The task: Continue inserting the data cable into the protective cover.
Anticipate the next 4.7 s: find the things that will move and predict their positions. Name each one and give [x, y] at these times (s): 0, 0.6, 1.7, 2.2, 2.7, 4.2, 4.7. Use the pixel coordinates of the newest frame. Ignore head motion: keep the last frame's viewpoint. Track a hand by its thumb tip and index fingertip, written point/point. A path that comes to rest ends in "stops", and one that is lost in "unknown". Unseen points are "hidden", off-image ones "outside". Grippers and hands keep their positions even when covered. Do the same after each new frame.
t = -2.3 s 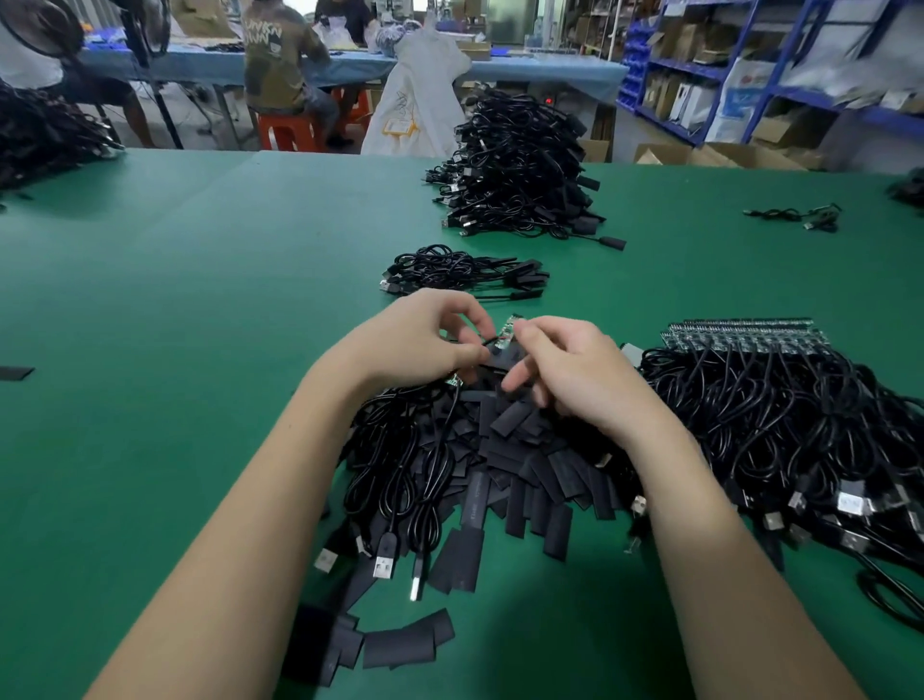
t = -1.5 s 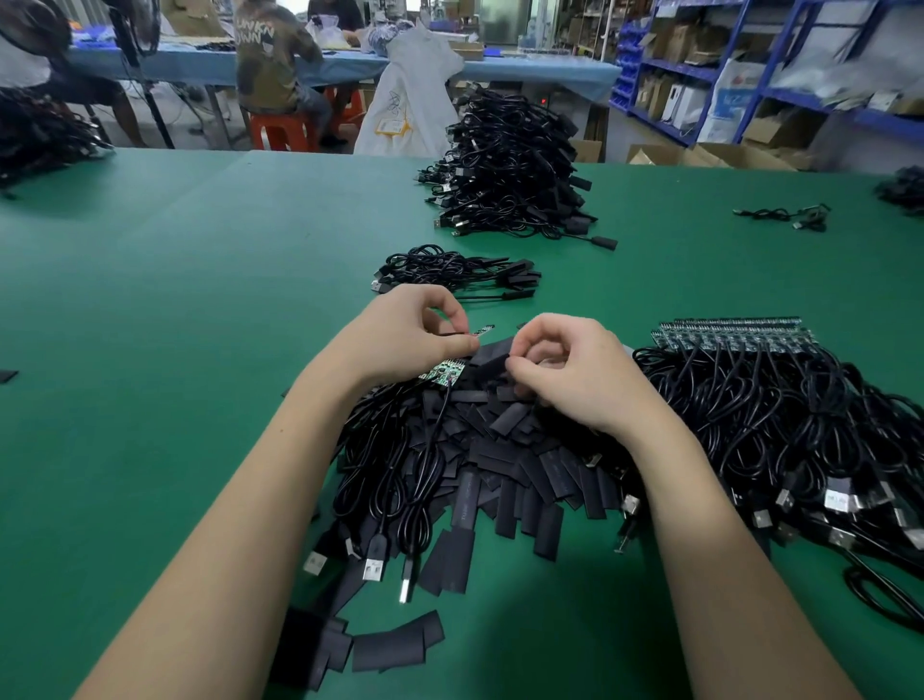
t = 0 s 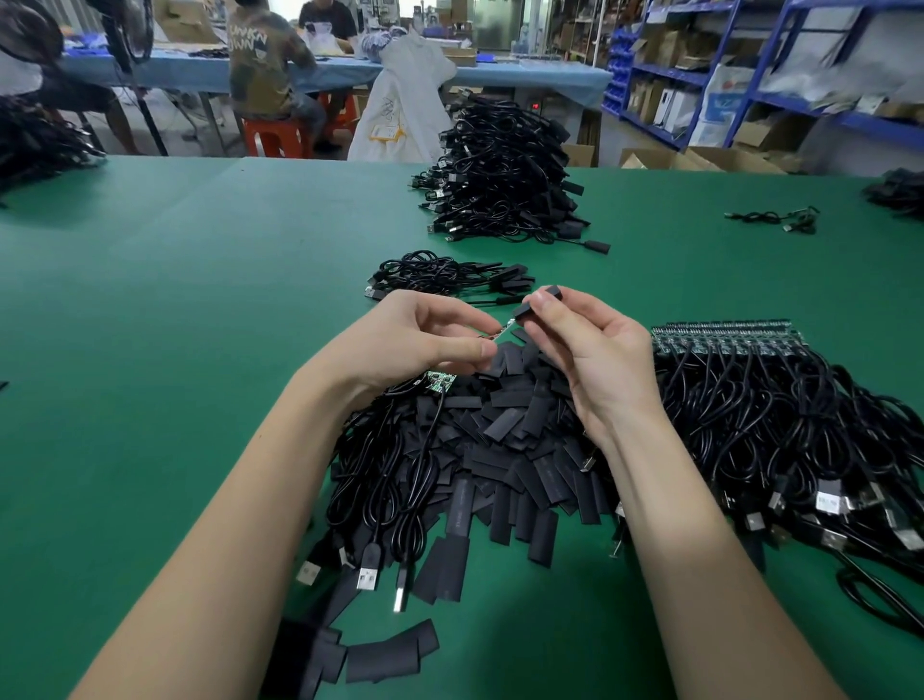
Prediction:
flat black protective sleeve: [537, 303] [522, 326] [518, 313] [518, 304] [533, 309] hidden hidden
bunch of black USB cables joined by a board strip: [385, 469] [385, 469] [385, 469] [385, 469] [385, 469] [387, 487] [381, 507]
left hand: [487, 352]/[493, 335] [490, 361]/[498, 340] [492, 336]/[487, 331] [498, 327]/[486, 322] [497, 344]/[489, 337] [444, 344]/[448, 345] [443, 349]/[448, 361]
right hand: [534, 299]/[542, 295] [524, 318]/[522, 313] [514, 307]/[513, 305] [516, 299]/[526, 280] [530, 302]/[541, 288] [518, 323]/[507, 326] [438, 391]/[450, 378]

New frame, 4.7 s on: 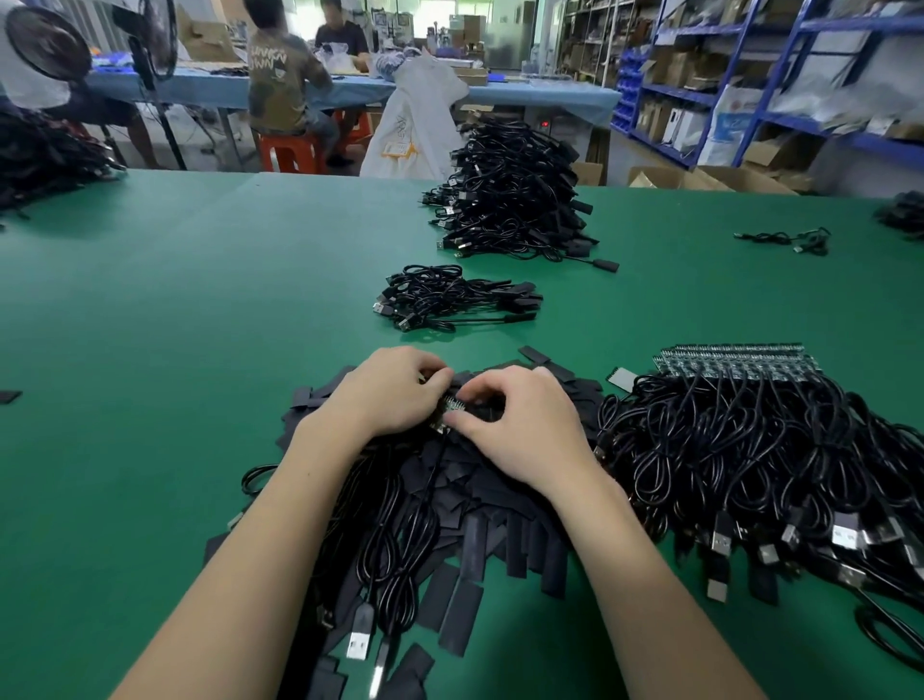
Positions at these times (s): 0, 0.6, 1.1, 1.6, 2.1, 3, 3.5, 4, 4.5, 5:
black USB cable with circuit board: hidden [412, 528] [406, 524] [404, 526] [431, 525] [433, 497] [433, 504] [436, 515] [433, 508] [435, 500]
flat black protective sleeve: hidden hidden hidden hidden hidden [469, 428] [498, 361] [549, 323] [547, 322] [529, 341]
bunch of black USB cables joined by a board strip: [383, 527] [378, 522] [370, 526] [368, 530] [362, 505] [374, 521] stops
left hand: [449, 366]/[454, 379] [471, 295]/[445, 368] [475, 296]/[467, 380] [473, 302]/[462, 391] [423, 293]/[414, 354] [458, 361]/[449, 367] [468, 360]/[462, 351] [512, 377]/[506, 365] [511, 370]/[515, 363] [508, 374]/[504, 359]
right hand: [443, 410]/[455, 397] [464, 377]/[470, 369] [454, 376]/[462, 381] [459, 379]/[468, 382] [498, 351]/[504, 354] [466, 437]/[456, 418] [495, 380]/[496, 355] [548, 334]/[549, 316] [548, 332]/[545, 311] [538, 346]/[527, 329]

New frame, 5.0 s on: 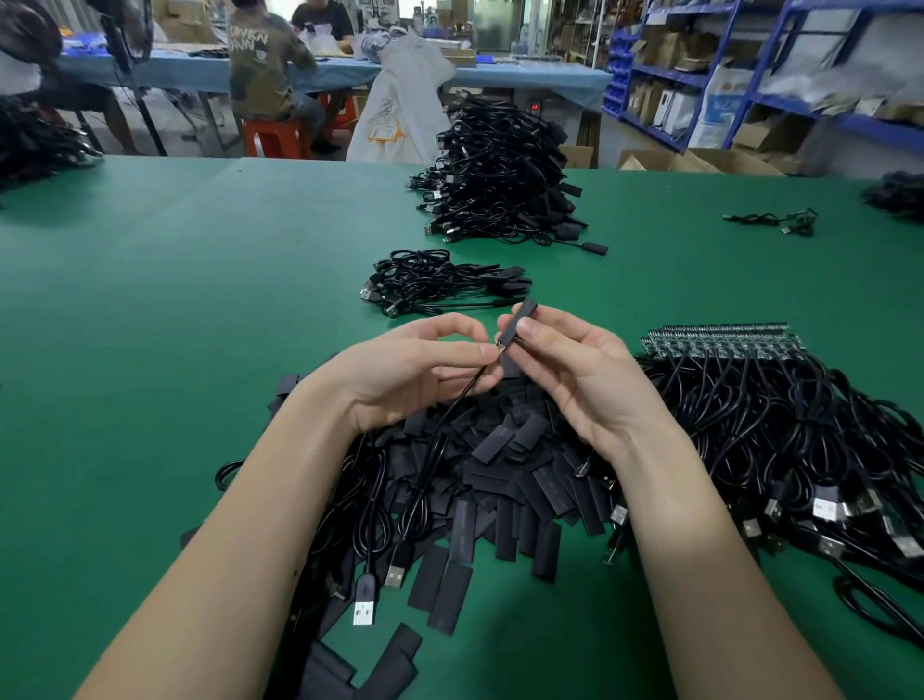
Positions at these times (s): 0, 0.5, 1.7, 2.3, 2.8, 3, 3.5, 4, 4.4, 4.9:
black USB cable with circuit board: [423, 483] [425, 468] [446, 451] [442, 456] [437, 454] [437, 449] [438, 447] [436, 444] [438, 442] [443, 429]
flat black protective sleeve: [515, 323] [512, 322] [531, 309] [531, 314] [526, 317] [526, 313] [522, 310] [523, 314] [527, 314] [533, 311]
left hand: [494, 357]/[490, 342] [497, 351]/[491, 343] [505, 340]/[498, 338] [505, 345]/[497, 348] [502, 347]/[495, 344] [502, 342]/[493, 340] [502, 340]/[485, 324] [504, 342]/[489, 333] [505, 338]/[491, 335] [498, 347]/[500, 361]
right hand: [524, 327]/[513, 311] [515, 325]/[507, 311] [532, 312]/[525, 304] [522, 323]/[522, 305] [518, 328]/[514, 312] [517, 318]/[519, 296] [525, 304]/[530, 278] [524, 310]/[533, 285] [527, 309]/[536, 287] [532, 306]/[543, 286]

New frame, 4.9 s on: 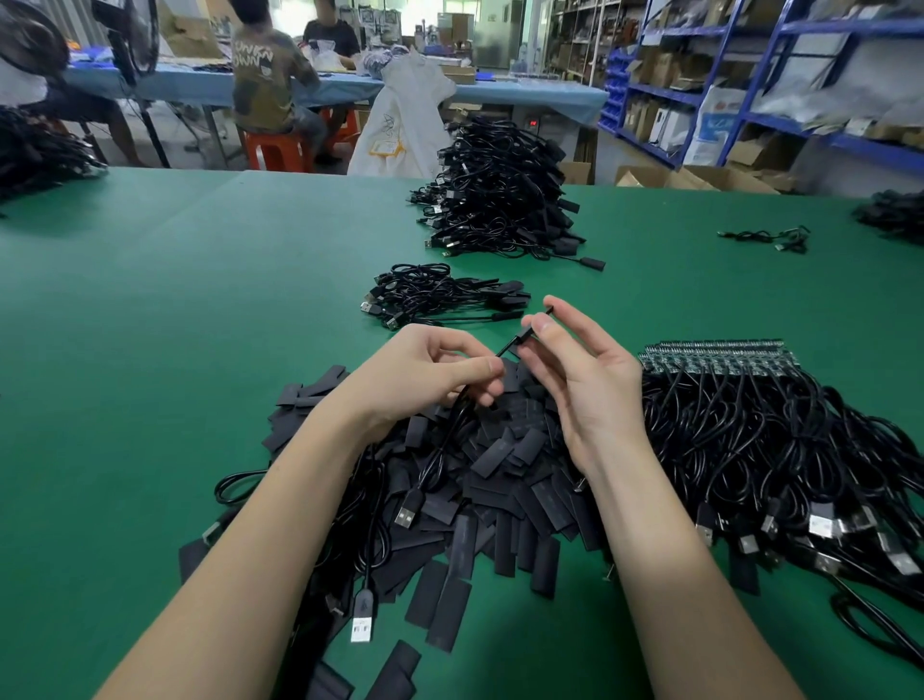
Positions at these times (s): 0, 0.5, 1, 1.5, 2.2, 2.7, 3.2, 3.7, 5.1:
black USB cable with circuit board: [443, 443] [448, 407] [440, 283] hidden hidden hidden hidden hidden hidden
flat black protective sleeve: [533, 326] [530, 306] hidden hidden hidden hidden hidden hidden hidden
bunch of black USB cables joined by a board strip: [358, 522] [358, 522] [358, 522] [358, 522] [340, 508] [346, 509] [370, 513] [370, 490] [348, 486]
left hand: [498, 362]/[500, 375] [495, 345]/[497, 359] [490, 238]/[491, 250] [471, 285]/[466, 291] [411, 351]/[396, 381] [442, 287]/[430, 361] [448, 286]/[423, 348] [411, 281]/[425, 358] [465, 365]/[461, 357]
right hand: [532, 322]/[543, 302] [561, 299]/[560, 289] [558, 306]/[538, 307] [531, 330]/[514, 330] [453, 382]/[447, 388] [437, 369]/[446, 366] [444, 369]/[457, 364] [449, 358]/[459, 353] [484, 393]/[482, 374]

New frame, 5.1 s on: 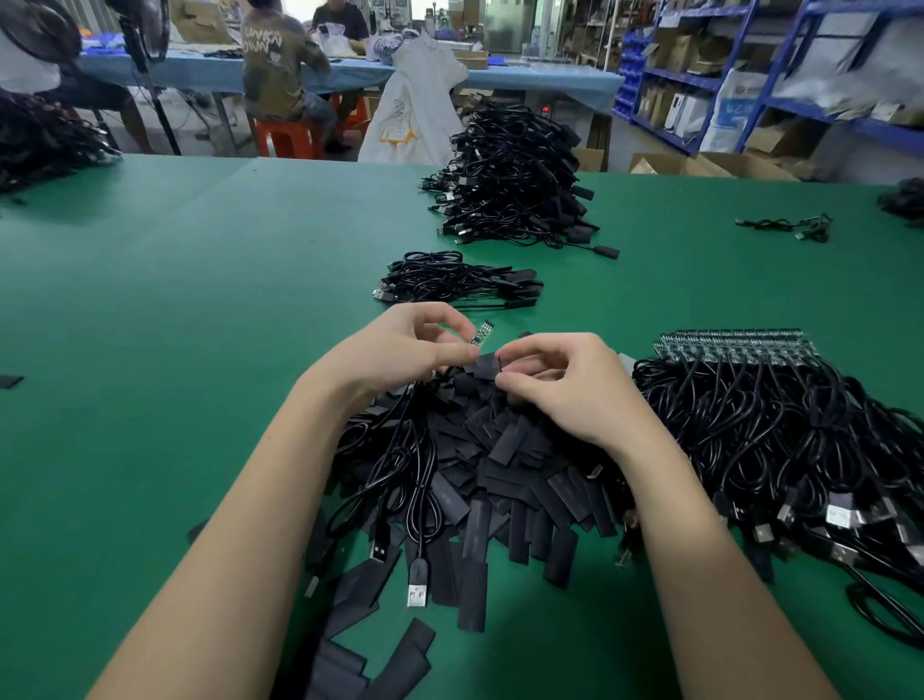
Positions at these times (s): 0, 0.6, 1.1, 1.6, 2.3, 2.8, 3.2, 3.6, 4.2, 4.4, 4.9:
black USB cable with circuit board: [404, 455] [405, 454] [408, 456] [408, 458] [409, 457] [407, 456] [406, 458] [407, 462] [406, 457] [410, 452] [427, 446]
flat black protective sleeve: [488, 367] [537, 317] [537, 313] [535, 317] [537, 319] [538, 325] [541, 329] [538, 331] [523, 331] [530, 327] [534, 323]
left hand: [479, 352]/[474, 344] [495, 363]/[490, 352] [499, 366]/[496, 356] [499, 365]/[496, 353] [494, 365]/[494, 354] [491, 369]/[489, 355] [490, 370]/[488, 356] [495, 371]/[491, 360] [487, 367]/[482, 353] [497, 354]/[493, 349] [506, 349]/[501, 342]
right hand: [497, 380]/[495, 361] [539, 315]/[538, 306] [539, 315]/[537, 301] [535, 316]/[530, 306] [534, 325]/[527, 313] [536, 336]/[528, 313] [539, 344]/[531, 319] [535, 343]/[529, 324] [524, 337]/[516, 327] [529, 331]/[520, 325] [528, 327]/[524, 322]

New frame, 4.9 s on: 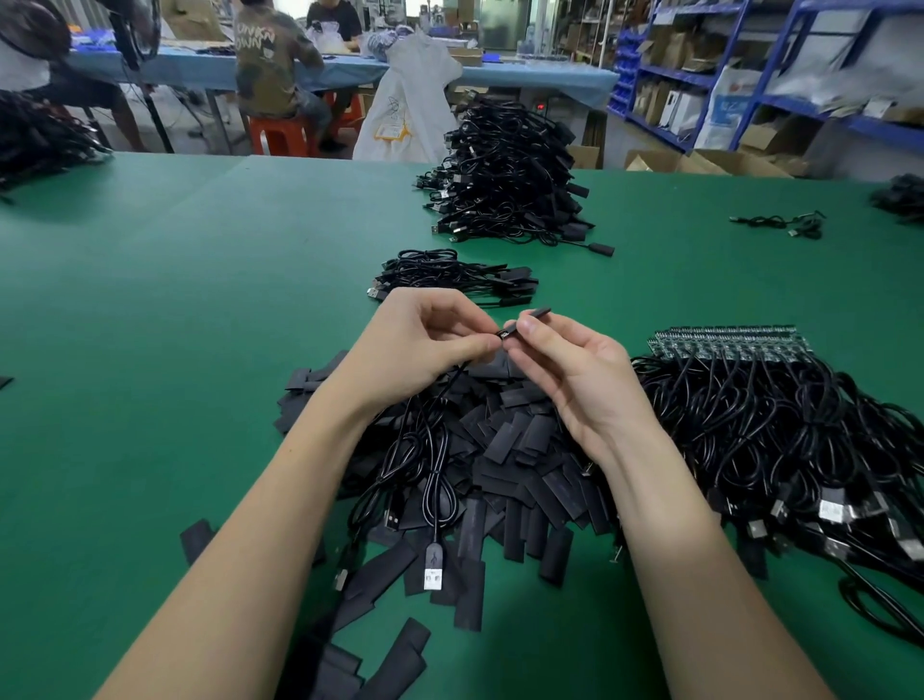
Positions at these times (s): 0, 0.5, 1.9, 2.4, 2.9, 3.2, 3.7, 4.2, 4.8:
black USB cable with circuit board: [420, 445] [419, 445] [421, 443] [426, 441] [472, 399] [493, 364] [514, 353] [504, 375] [501, 308]
flat black protective sleeve: [527, 320] [528, 318] [515, 319] [517, 308] [573, 300] [616, 295] [636, 293] [601, 291] [626, 286]
bunch of black USB cables joined by a board strip: [371, 465] [371, 465] [371, 465] [371, 465] [399, 443] [386, 438] [379, 437] [382, 443] [377, 445]
left hand: [499, 346]/[494, 340] [501, 344]/[496, 341] [495, 347]/[486, 337] [495, 337]/[486, 326] [464, 352]/[435, 346] [428, 338]/[438, 332] [473, 369]/[474, 366] [488, 377]/[491, 372] [476, 353]/[457, 355]
right hand: [521, 325]/[517, 319] [520, 327]/[517, 317] [513, 315]/[519, 291] [495, 337]/[501, 320] [486, 342]/[480, 334] [527, 321]/[522, 314] [542, 315]/[539, 309] [513, 333]/[513, 328] [532, 291]/[534, 293]

